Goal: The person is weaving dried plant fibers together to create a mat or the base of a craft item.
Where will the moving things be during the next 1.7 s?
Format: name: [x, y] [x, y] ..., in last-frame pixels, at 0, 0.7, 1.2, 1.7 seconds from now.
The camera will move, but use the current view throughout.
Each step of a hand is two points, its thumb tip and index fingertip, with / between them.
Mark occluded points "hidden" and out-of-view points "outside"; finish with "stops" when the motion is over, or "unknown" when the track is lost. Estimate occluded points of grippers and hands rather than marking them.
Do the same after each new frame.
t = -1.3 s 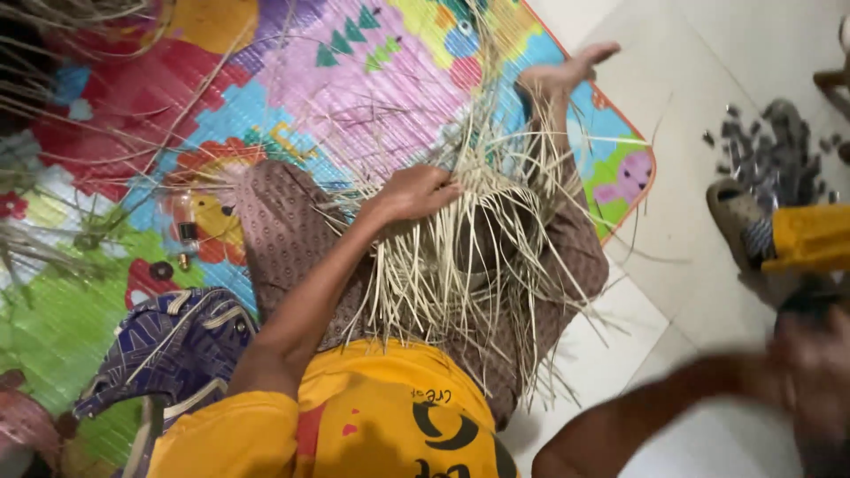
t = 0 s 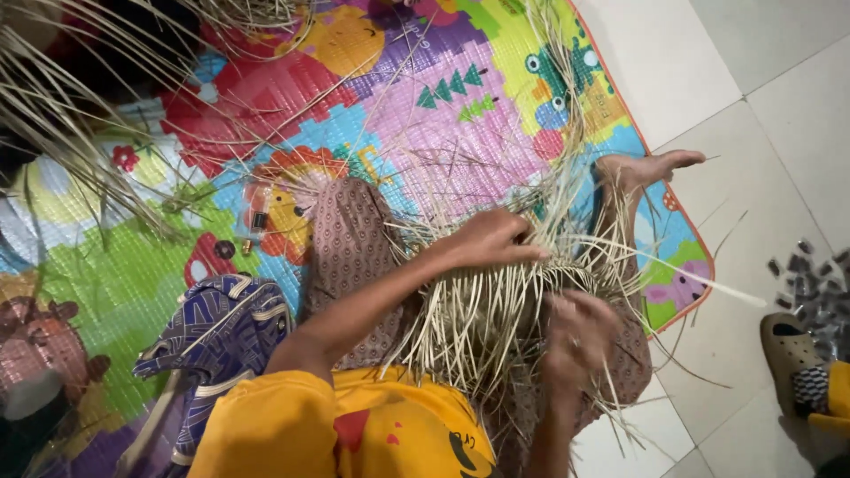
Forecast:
partly woven dried fiber piece: [502, 281] [524, 287] stops
left hand: [542, 254]/[514, 251] [433, 118]/[435, 118] [367, 153]/[360, 154] [541, 243]/[550, 244]
right hand: [566, 311]/[562, 301] [691, 319]/[709, 313] [567, 309]/[573, 296] [577, 350]/[576, 312]

